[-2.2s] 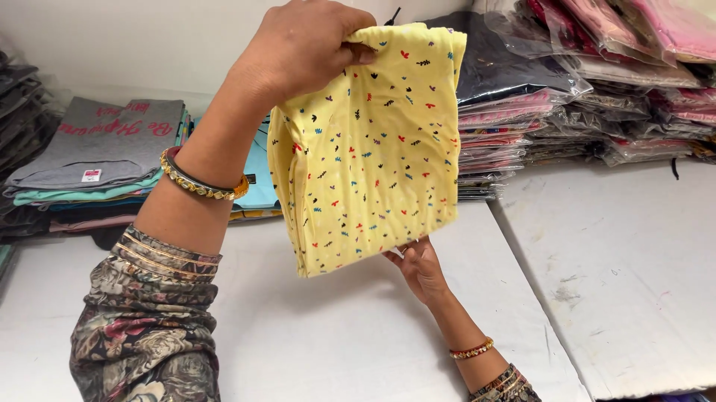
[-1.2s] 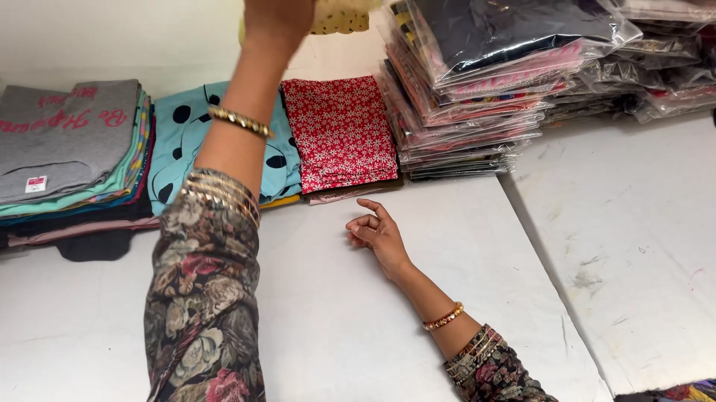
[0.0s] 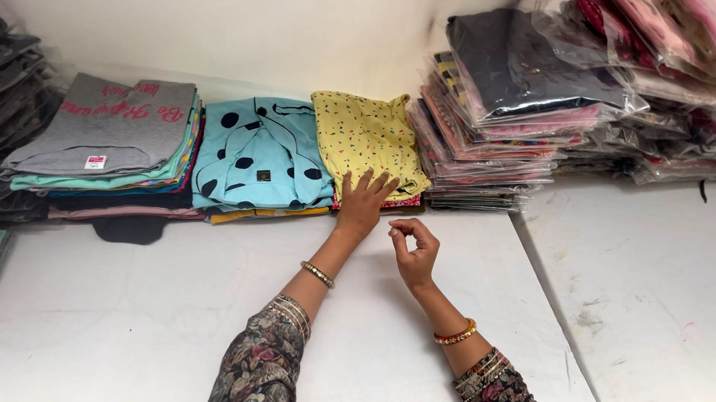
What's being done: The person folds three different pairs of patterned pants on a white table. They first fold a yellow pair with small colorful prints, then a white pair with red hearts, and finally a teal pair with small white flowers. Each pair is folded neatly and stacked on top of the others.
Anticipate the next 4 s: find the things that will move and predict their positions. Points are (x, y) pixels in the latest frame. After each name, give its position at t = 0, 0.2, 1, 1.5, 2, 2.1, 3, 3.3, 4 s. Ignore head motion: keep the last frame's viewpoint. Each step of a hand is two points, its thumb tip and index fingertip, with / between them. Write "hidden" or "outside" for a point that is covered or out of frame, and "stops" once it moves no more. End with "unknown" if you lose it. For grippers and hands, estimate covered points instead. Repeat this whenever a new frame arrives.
yellow pants with small colorful prints: (367, 143) (366, 136) (365, 141) (363, 141) (361, 141) (359, 139) (353, 136) (350, 136) (369, 130)
left hand: (377, 200)/(396, 178) (377, 200)/(393, 181) (376, 198)/(392, 183) (376, 201)/(392, 186) (380, 202)/(389, 186) (379, 204)/(387, 182) (381, 191)/(384, 185) (354, 181)/(351, 166) (347, 172)/(344, 168)
right hand: (393, 227)/(391, 223) (377, 165)/(377, 157) (371, 123)/(390, 107) (370, 126)/(389, 108) (321, 120)/(316, 101) (322, 123)/(316, 106) (360, 133)/(360, 114) (375, 158)/(389, 142) (374, 220)/(400, 184)

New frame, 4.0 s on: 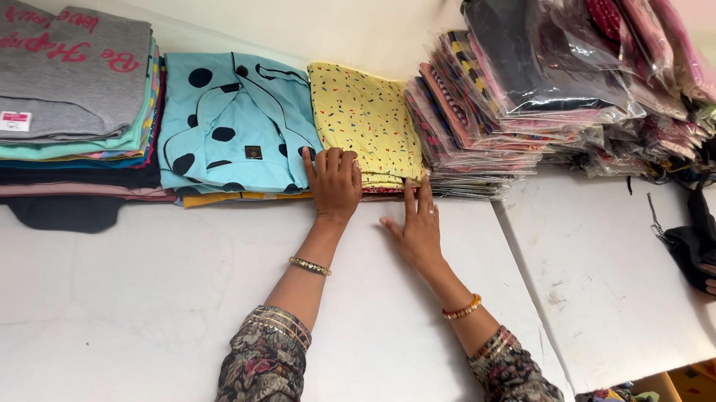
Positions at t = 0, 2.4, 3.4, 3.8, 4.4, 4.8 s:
white pants with red hearts: hidden hidden (385, 311) (353, 311) (304, 273) (340, 278)
right hand: (381, 214)/(409, 178) (364, 293)/(355, 260) (508, 221)/(501, 211) (509, 232)/(507, 221) (467, 215)/(483, 202) (602, 229)/(620, 232)

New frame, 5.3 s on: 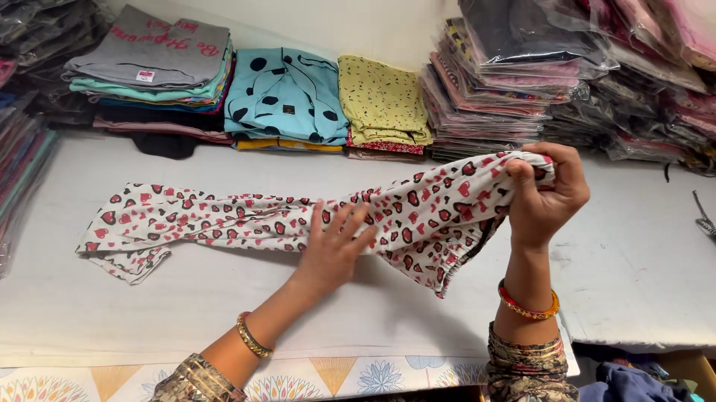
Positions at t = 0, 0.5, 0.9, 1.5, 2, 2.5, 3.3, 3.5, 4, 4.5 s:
white pants with red hearts: (341, 221) (309, 231) (295, 235) (334, 173) (345, 193) (331, 221) (303, 269) (300, 253) stops
left hand: (355, 246)/(372, 226) (205, 180)/(224, 166) (235, 169)/(262, 155) (100, 141)/(110, 124) (122, 133)/(118, 107) (258, 247)/(264, 216) (209, 256)/(213, 226) (339, 293)/(355, 264) (417, 370)/(444, 327) (414, 366)/(441, 331)
right hand: (508, 160)/(527, 154) (545, 165)/(560, 161) (373, 249)/(362, 220) (543, 124)/(539, 133) (520, 141)/(528, 141) (484, 230)/(489, 216) (473, 291)/(472, 261) (463, 281)/(469, 247) (474, 262)/(478, 212) (447, 261)/(434, 246)

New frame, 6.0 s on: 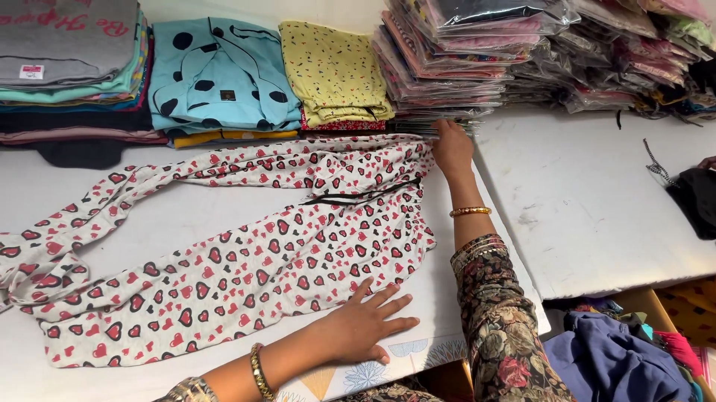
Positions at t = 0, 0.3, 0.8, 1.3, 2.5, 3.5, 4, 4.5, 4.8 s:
white pants with red hearts: (252, 246) (243, 253) (256, 252) (274, 254) (292, 236) (277, 262) (264, 252) (294, 245) (292, 242)
left hand: (385, 366)/(414, 321) (300, 347)/(328, 303) (243, 336)/(270, 288) (139, 348)/(160, 311) (197, 167)/(204, 167) (235, 309)/(231, 304) (234, 312)/(235, 298) (177, 270)/(174, 262) (127, 263)/(124, 255)
right hand: (437, 142)/(437, 127) (427, 219)/(416, 206) (477, 237)/(463, 229) (477, 279)/(455, 261) (484, 176)/(491, 170) (477, 289)/(475, 273) (471, 281)/(472, 265) (489, 247)/(495, 236) (496, 222)/(504, 212)

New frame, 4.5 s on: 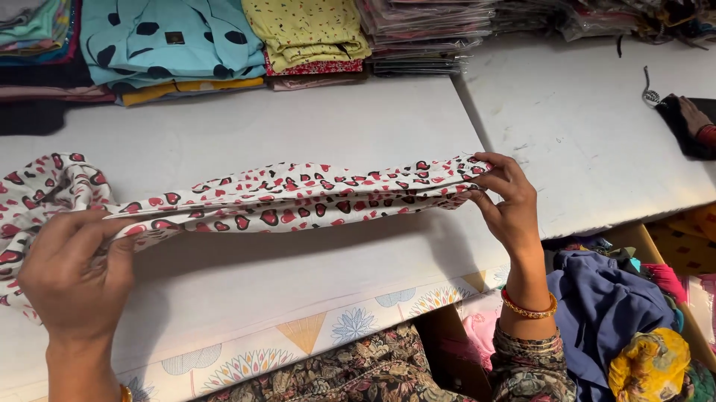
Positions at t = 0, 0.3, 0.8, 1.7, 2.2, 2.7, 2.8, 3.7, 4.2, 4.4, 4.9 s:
white pants with red hearts: (257, 203) (252, 200) (243, 186) (242, 169) (223, 13) (256, 158) (259, 165) (281, 168) (287, 168) (292, 163) (270, 170)
left hand: (127, 237)/(122, 228) (61, 231)/(57, 223) (28, 209)/(38, 190) (38, 156)/(33, 146) (3, 68)/(16, 57) (127, 225)/(143, 214) (141, 236)/(157, 226) (2, 118)/outside (32, 139)/outside (82, 129)/(46, 125) outside
right hand: (465, 192)/(471, 181) (471, 164)/(479, 153) (468, 134)/(477, 123) (475, 84)/(482, 73) (499, 40)/(503, 28) (472, 145)/(466, 136) (480, 145)/(473, 137) (273, 201)/(251, 174) (278, 195)/(254, 175) (276, 194)/(254, 174) (289, 177)/(277, 159)

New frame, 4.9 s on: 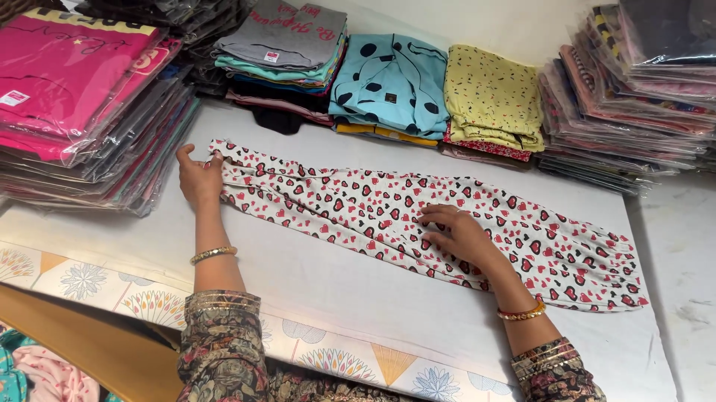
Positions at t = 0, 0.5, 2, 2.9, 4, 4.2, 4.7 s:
white pants with red hearts: (416, 221) (375, 220) (441, 222) (438, 223) (442, 223) (454, 224) (433, 224)
left hand: (221, 157)/(194, 149) (222, 174)/(196, 162) (261, 176)/(262, 158) (246, 123)/(236, 116) (255, 196)/(234, 194) (258, 189)/(243, 191) (241, 181)/(237, 167)
right hand: (430, 232)/(426, 214) (589, 244)/(619, 234) (470, 207)/(470, 194) (431, 228)/(428, 223) (404, 256)/(401, 241) (423, 234)/(421, 224) (466, 255)/(464, 250)

